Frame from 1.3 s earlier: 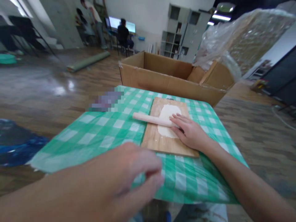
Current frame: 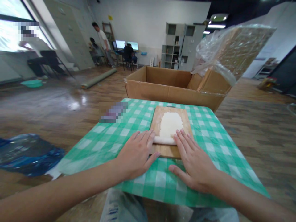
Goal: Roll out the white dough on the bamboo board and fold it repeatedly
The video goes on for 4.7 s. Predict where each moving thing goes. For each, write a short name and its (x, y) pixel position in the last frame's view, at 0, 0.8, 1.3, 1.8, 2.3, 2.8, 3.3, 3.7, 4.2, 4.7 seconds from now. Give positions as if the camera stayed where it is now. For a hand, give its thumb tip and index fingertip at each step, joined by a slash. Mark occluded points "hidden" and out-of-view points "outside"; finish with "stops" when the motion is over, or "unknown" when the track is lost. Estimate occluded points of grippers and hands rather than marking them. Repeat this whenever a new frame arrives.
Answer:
pale wooden rolling pin: (164, 141) (165, 121) (167, 128) (164, 134) (171, 118) (170, 122) (167, 128) (166, 136) (166, 140) (185, 104)
left hand: (160, 153)/(156, 136) (162, 107)/(156, 104) (163, 122)/(159, 118) (153, 131)/(152, 122) (167, 112)/(163, 111) (165, 117)/(160, 114) unknown

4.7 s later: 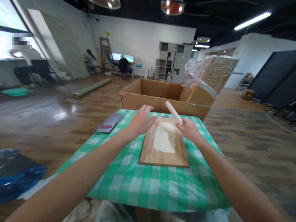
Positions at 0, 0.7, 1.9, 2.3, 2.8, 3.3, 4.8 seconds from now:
pale wooden rolling pin: (176, 115) (182, 121) (176, 119) (160, 136) (158, 131) (158, 130) (159, 135)
left hand: (157, 118)/(155, 112) (166, 130)/(161, 125) (158, 133)/(157, 134) (154, 134)/(153, 127) (155, 126)/(153, 126) (154, 125)/(153, 122) (153, 133)/(153, 130)
right hand: (177, 126)/(180, 128) (178, 128)/(181, 130) (177, 126)/(179, 129) (167, 138)/(165, 134) (163, 131)/(163, 125) (163, 126)/(163, 121) (164, 140)/(166, 128)

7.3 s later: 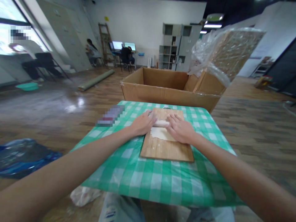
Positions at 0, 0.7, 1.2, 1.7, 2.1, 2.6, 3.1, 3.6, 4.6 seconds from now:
left hand: (156, 119)/(155, 117) (160, 113)/(157, 112) (159, 120)/(157, 113) (160, 125)/(157, 119) (160, 114)/(159, 113) (159, 129)/(156, 119) (156, 120)/(156, 117) (158, 114)/(155, 110) (160, 114)/(158, 114)
right hand: (166, 127)/(166, 120) (168, 116)/(166, 115) (169, 123)/(170, 117) (168, 129)/(170, 120) (167, 115)/(168, 112) (168, 133)/(171, 120) (166, 121)/(166, 117) (165, 117)/(165, 114) (166, 115)/(167, 115)

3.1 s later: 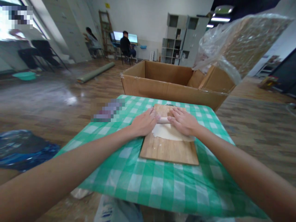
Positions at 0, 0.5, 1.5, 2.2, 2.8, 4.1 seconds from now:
pale wooden rolling pin: (164, 120) (164, 117) (165, 116) (165, 125) (166, 119) (167, 115)
left hand: (159, 118)/(158, 114) (160, 111)/(157, 106) (163, 111)/(160, 110) (160, 130)/(158, 118) (164, 116)/(161, 115) (167, 108)/(164, 107)
right hand: (169, 119)/(168, 114) (168, 115)/(168, 111) (169, 112)/(170, 113) (168, 140)/(174, 121) (169, 117)/(170, 113) (170, 113)/(169, 110)

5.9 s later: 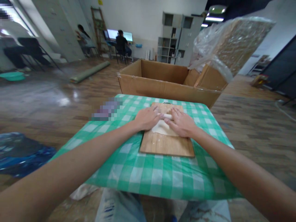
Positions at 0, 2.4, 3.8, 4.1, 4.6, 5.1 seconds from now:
left hand: (162, 115)/(161, 111) (169, 114)/(166, 109) (164, 111)/(162, 109) (162, 124)/(160, 112) (164, 112)/(161, 108) (165, 113)/(162, 109)
right hand: (165, 121)/(170, 110) (169, 113)/(173, 105) (167, 112)/(169, 110) (164, 130)/(170, 115) (166, 113)/(168, 111) (167, 114)/(169, 109)

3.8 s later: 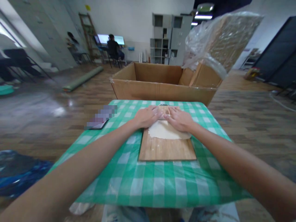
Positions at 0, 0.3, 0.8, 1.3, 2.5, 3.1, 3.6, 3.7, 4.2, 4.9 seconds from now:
pale wooden rolling pin: (163, 117) (162, 122) (162, 117) (163, 117) (165, 115) (167, 126) (166, 125) (165, 123) (164, 116) (165, 129)
left hand: (161, 113)/(160, 111) (160, 127)/(157, 115) (161, 114)/(159, 110) (162, 115)/(159, 111) (161, 110)/(159, 107) (162, 136)/(159, 121) (163, 135)/(157, 120) (162, 128)/(157, 116) (160, 111)/(155, 112) (161, 145)/(158, 126)
right hand: (164, 115)/(166, 111) (163, 134)/(168, 116) (164, 116)/(165, 113) (164, 116)/(167, 111) (171, 113)/(171, 110) (175, 135)/(176, 119) (173, 131)/(174, 118) (170, 124)/(172, 118) (167, 112)/(166, 109) (172, 144)/(173, 124)

